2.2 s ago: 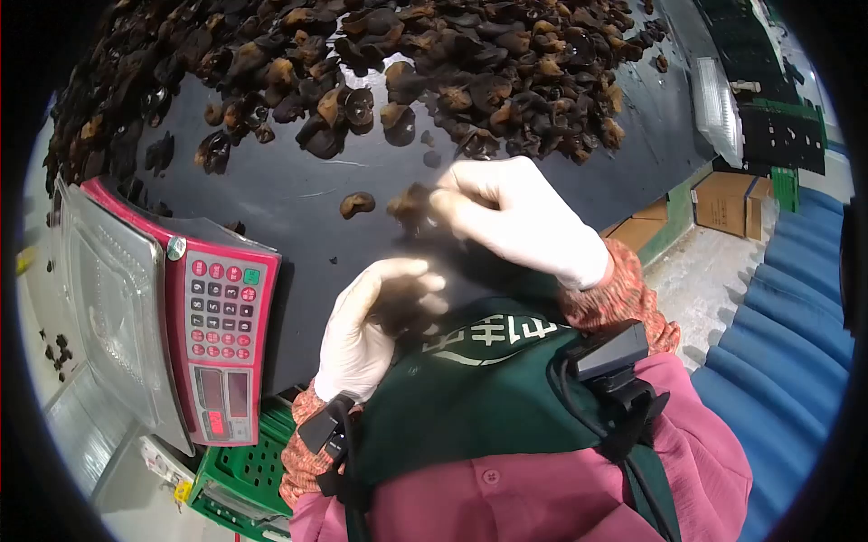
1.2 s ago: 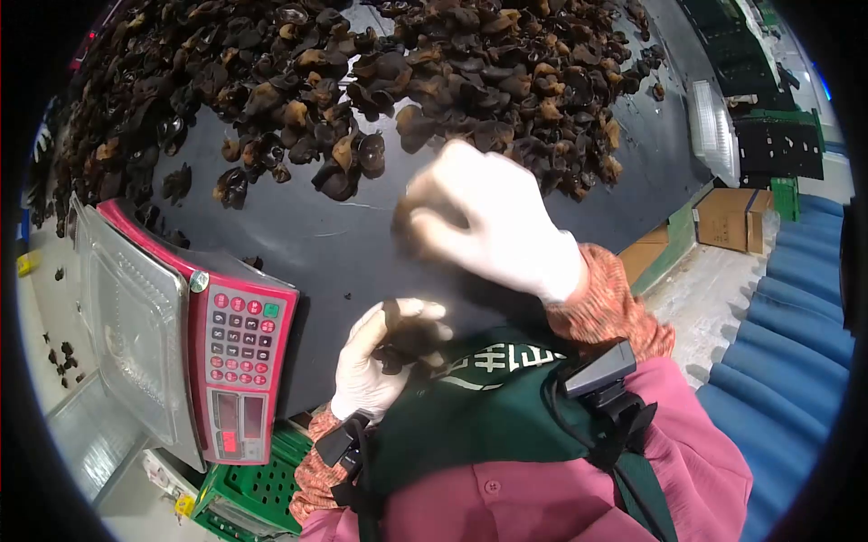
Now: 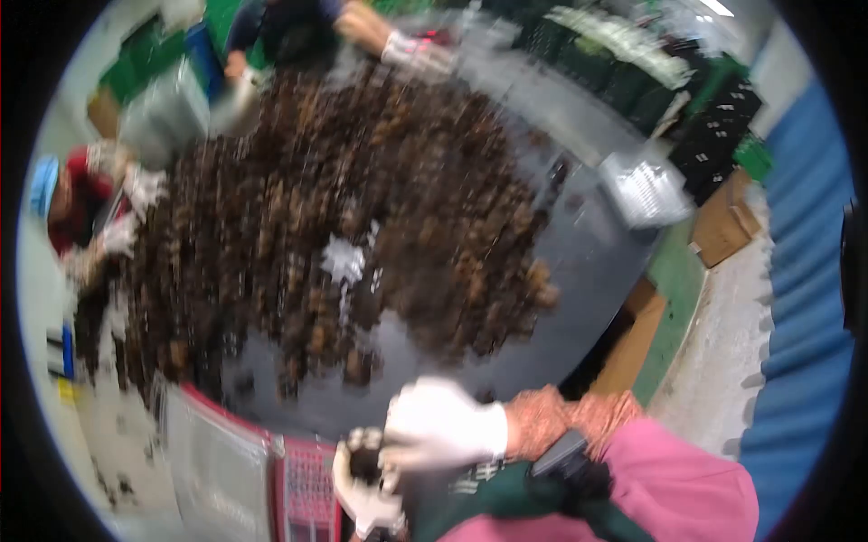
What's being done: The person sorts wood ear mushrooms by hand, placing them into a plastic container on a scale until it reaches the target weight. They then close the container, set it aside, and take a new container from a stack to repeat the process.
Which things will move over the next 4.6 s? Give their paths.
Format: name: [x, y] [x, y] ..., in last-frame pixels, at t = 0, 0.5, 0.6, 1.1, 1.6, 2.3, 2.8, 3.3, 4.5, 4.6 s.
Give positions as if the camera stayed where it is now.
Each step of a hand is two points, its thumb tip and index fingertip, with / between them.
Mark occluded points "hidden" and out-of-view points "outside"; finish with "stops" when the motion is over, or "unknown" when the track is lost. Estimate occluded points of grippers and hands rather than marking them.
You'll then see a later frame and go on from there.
handful of wood ear mushrooms: [365, 463] [223, 475] [202, 473] [225, 481] stops
handful of wood ear mushrooms: hidden hidden hidden hidden hidden hidden hidden [448, 416] [483, 419] [483, 417]

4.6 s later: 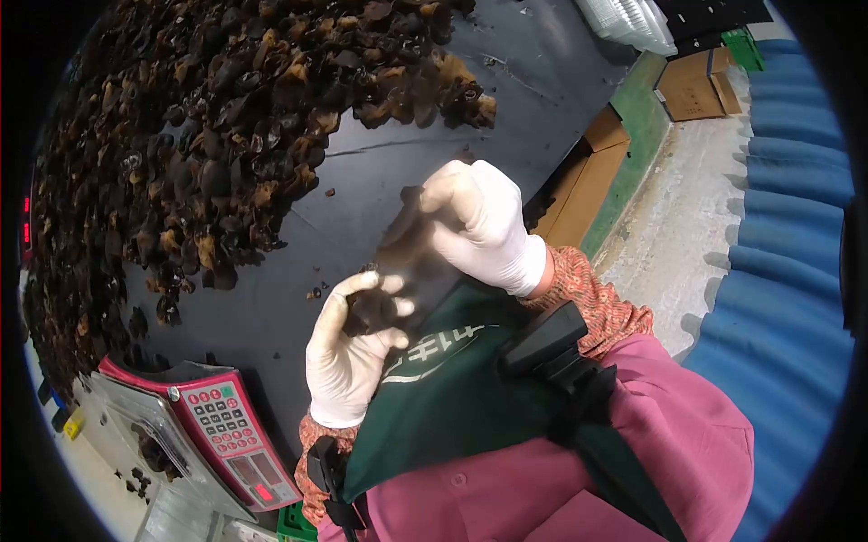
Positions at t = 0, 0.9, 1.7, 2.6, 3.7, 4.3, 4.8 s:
handful of wood ear mushrooms: [370, 310] [238, 364] [273, 354] [363, 337] [374, 312] [375, 325] [374, 335]
left hand: [323, 298]/[368, 275] [223, 379]/[224, 344] [251, 361]/[261, 333] [324, 315]/[358, 259] [340, 309]/[365, 269] [358, 305]/[363, 230] [352, 319]/[369, 247]
right hand: [428, 220]/[425, 207] [424, 314]/[416, 295] [548, 187]/[548, 162] [478, 129]/[456, 135] [441, 109]/[442, 68] [487, 149]/[489, 114] [461, 135]/[458, 111]

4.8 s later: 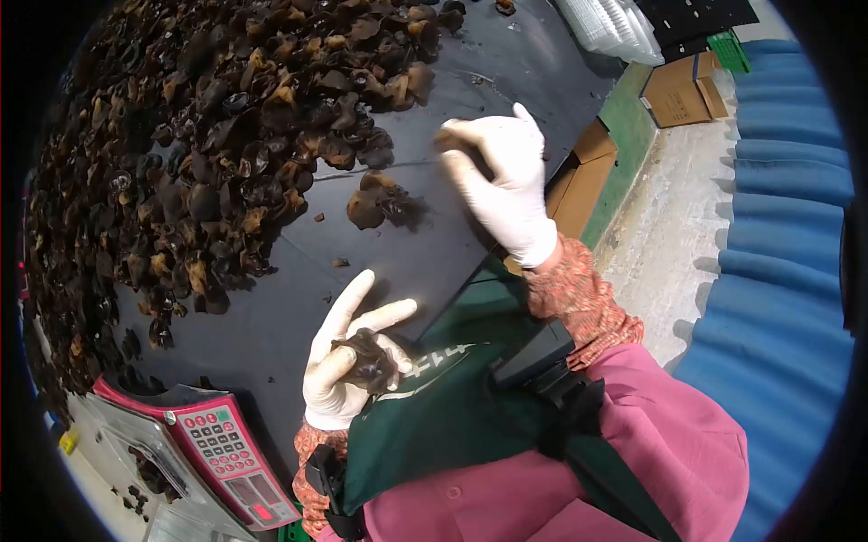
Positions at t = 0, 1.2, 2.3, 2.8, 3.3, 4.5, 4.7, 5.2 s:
handful of wood ear mushrooms: [368, 360] [357, 370] [359, 356] [360, 345] [376, 352] [396, 355] [388, 369] [364, 376]
left hand: [346, 347]/[360, 272] [327, 346]/[347, 321] [319, 333]/[342, 309] [326, 326]/[340, 303] [351, 340]/[362, 266] [369, 337]/[389, 280] [379, 357]/[387, 296] [335, 364]/[347, 300]
right hand: [450, 157]/[447, 133] [481, 136]/[490, 90] [437, 160]/[434, 140] [439, 151]/[446, 129] [467, 191]/[460, 180] [436, 331]/[423, 327] [418, 356]/[405, 347] [410, 263]/[407, 248]

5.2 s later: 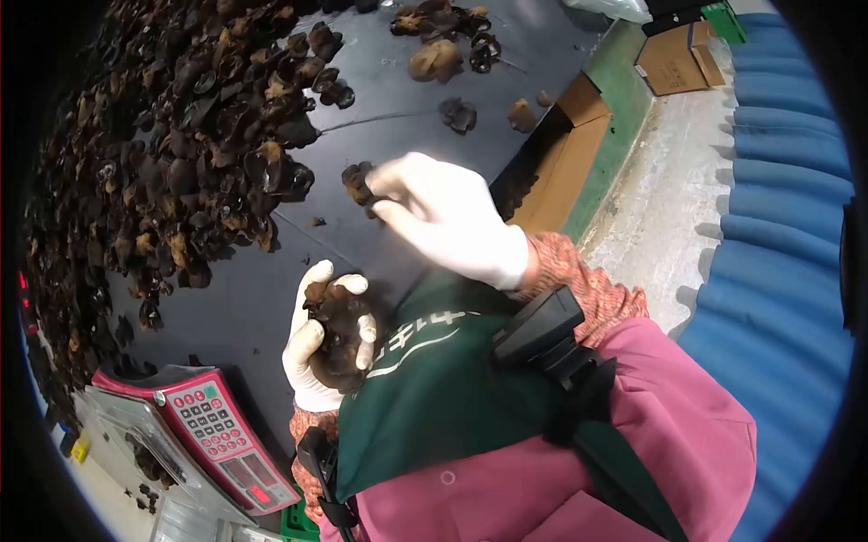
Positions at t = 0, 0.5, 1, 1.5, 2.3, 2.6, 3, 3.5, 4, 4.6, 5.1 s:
handful of wood ear mushrooms: [339, 336] [363, 336] [359, 339] [302, 354] [178, 480] [145, 457] [151, 461] stops
left hand: [307, 323]/[322, 258] [343, 309]/[360, 256] [334, 304]/[347, 264] [269, 346]/[273, 308] [138, 490]/[125, 459] [140, 459]/[115, 451] [148, 536]/[137, 512] [274, 280]/[224, 250] [240, 350]/[210, 332] [259, 327]/[252, 323] [247, 334]/[233, 323]
right hand: [384, 215]/[380, 198] [376, 301]/[356, 278] [379, 306]/[351, 286] [326, 229]/[309, 209] [253, 331]/[193, 336] [307, 242]/[251, 227] [314, 130]/[280, 106] [292, 241]/[261, 228] [369, 134]/[345, 119] [302, 283]/[273, 275] [319, 294]/[321, 285]

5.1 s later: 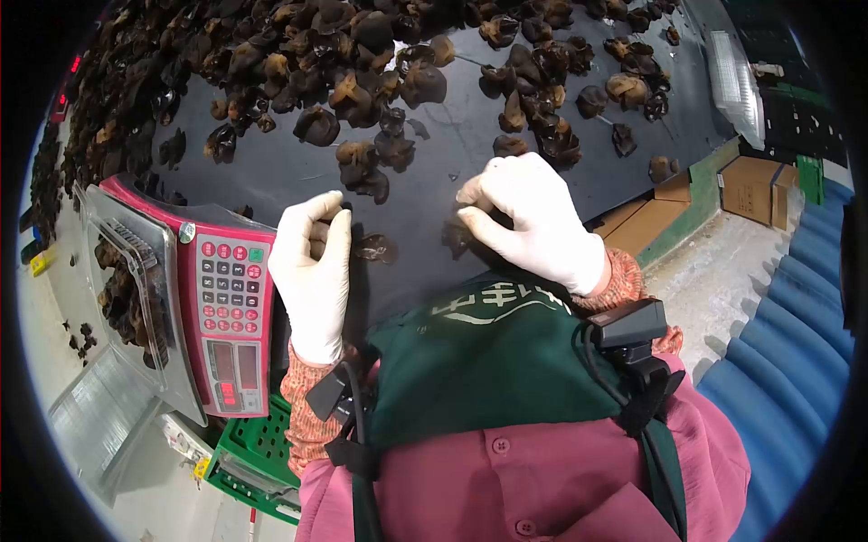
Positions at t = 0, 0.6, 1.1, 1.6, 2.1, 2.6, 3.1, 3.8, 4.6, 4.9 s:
handful of wood ear mushrooms: [358, 165] [332, 185] [325, 239] [364, 256] [405, 274] [442, 290] [480, 262] [497, 255] [485, 251] [484, 266]
left hand: [346, 215]/[336, 195] [316, 200]/[326, 166] [317, 249]/[319, 214] [377, 263]/[377, 244] [381, 234]/[419, 231] [415, 241]/[437, 257] [453, 229]/[476, 234] [463, 208]/[502, 219] [448, 191]/[508, 212] [455, 208]/[497, 220]
right hand: [466, 214]/[474, 206] [469, 217]/[475, 207] [467, 229]/[470, 215] [459, 252]/[466, 241] [445, 303]/[428, 277] [581, 228]/[580, 219] [591, 186]/[592, 170] [560, 164]/[575, 164] [528, 228]/[527, 192] [554, 128]/[564, 116]

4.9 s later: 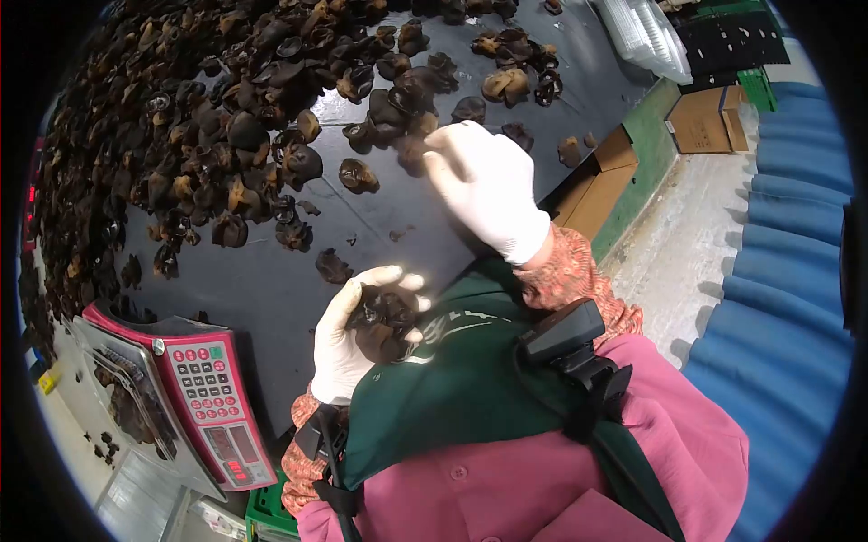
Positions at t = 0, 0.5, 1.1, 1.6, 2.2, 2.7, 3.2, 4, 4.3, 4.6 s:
handful of wood ear mushrooms: [384, 321] [382, 320] [388, 326] [404, 316] [399, 312] [406, 319] stops
left hand: [346, 275]/[391, 273] [340, 275]/[386, 269] [346, 281]/[392, 275] [366, 267]/[411, 266] [360, 268]/[402, 266] [365, 270]/[408, 288] [366, 265]/[409, 287] [364, 268]/[410, 273] [378, 274]/[409, 249] [377, 281]/[404, 254]
right hand: [425, 162]/[432, 145] [478, 179]/[470, 181] [521, 151]/[532, 136] [470, 130]/[473, 102] [510, 100]/[522, 91] [588, 113]/[587, 101] [575, 94]/[574, 90] [521, 126]/[514, 115] [428, 274]/[422, 264] [491, 195]/[482, 173]

